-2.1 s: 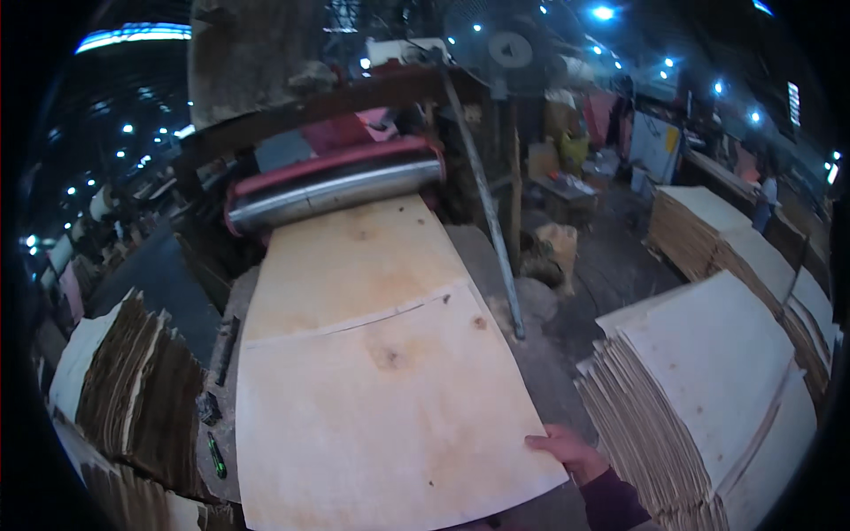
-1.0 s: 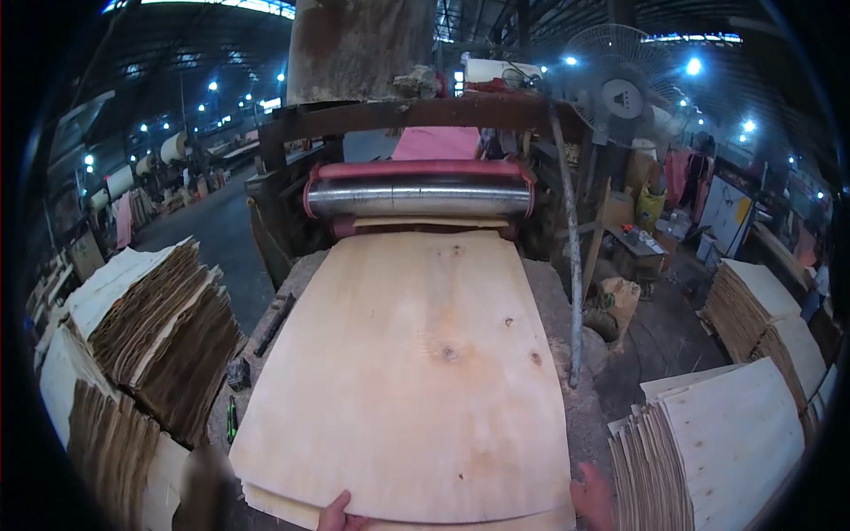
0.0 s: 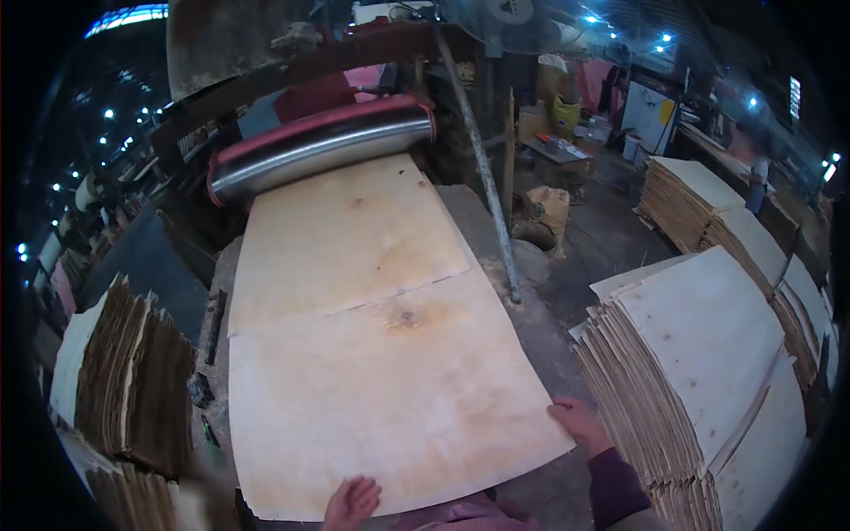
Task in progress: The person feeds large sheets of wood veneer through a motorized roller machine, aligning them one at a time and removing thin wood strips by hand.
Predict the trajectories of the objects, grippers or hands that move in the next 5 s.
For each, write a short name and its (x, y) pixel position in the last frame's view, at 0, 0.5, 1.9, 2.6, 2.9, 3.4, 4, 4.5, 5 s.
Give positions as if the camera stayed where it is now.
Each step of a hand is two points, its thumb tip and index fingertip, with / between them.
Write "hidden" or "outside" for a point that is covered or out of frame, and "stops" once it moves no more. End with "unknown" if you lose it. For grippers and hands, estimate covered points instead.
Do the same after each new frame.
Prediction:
pale wood veneer sheet: (385, 398) (345, 371) (319, 195) (319, 195) (319, 195) hidden hidden hidden hidden
pale wood veneer sheet with brown knots: hidden hidden (383, 419) (359, 357) (351, 352) (346, 328) (376, 323) (472, 307) (472, 307)
left hand: (347, 483)/(360, 480) (303, 503)/(317, 490) (328, 385)/(338, 389) (306, 503)/(319, 491) (334, 514)/(340, 505) (343, 499)/(357, 497) (362, 466)/(381, 476) (508, 443)/(513, 459) (562, 463)/(571, 478)
right hand: (550, 414)/(553, 404) (551, 404)/(535, 397) (541, 432)/(546, 420) (552, 377)/(530, 369) (555, 405)/(536, 400) (535, 412)/(532, 411) (519, 433)/(513, 433) outside outside

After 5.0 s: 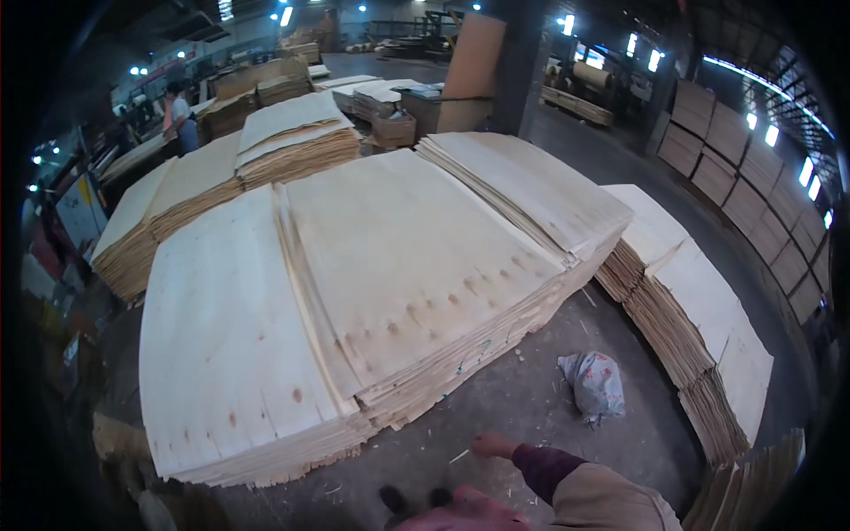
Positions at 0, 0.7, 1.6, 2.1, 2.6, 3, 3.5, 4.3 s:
left hand: outside (416, 382)/(402, 377) outside/(408, 526) unknown
right hand: (473, 452)/(476, 454) (521, 383)/(517, 389) (535, 408)/(536, 410) (483, 457)/(483, 456) outside outside outside outside

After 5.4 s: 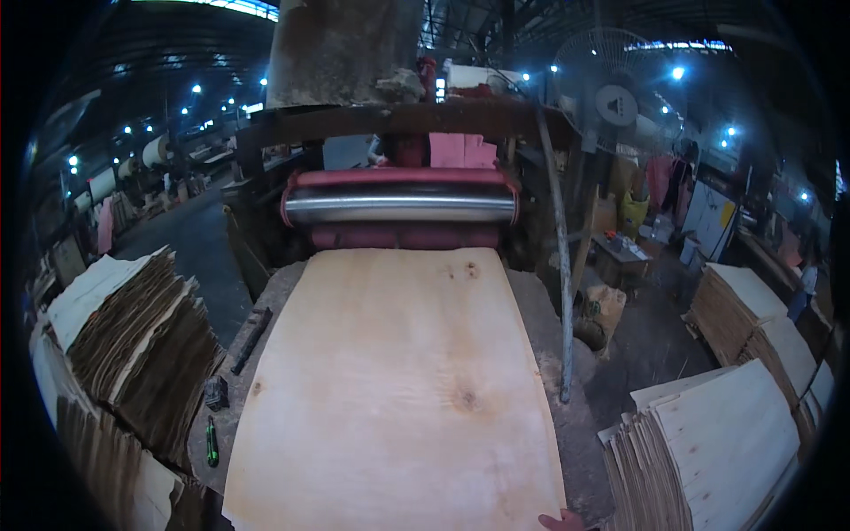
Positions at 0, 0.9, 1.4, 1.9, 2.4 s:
pale wood veneer sheet with brown knots: (396, 385) (388, 398) (383, 398) stops

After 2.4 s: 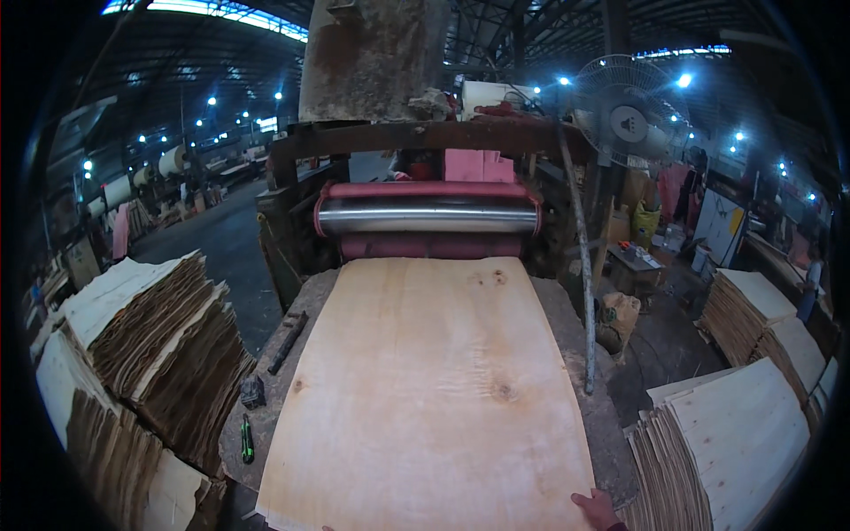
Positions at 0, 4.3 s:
left hand: (327, 527)/outside (346, 520)/(310, 504)

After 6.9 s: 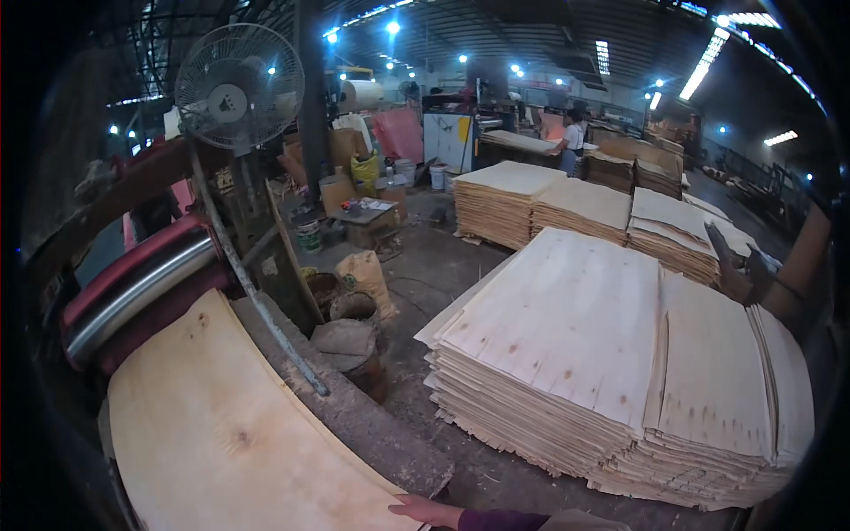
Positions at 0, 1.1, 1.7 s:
pale wood veneer sheet with brown knots: (212, 431) (215, 444) (224, 464)

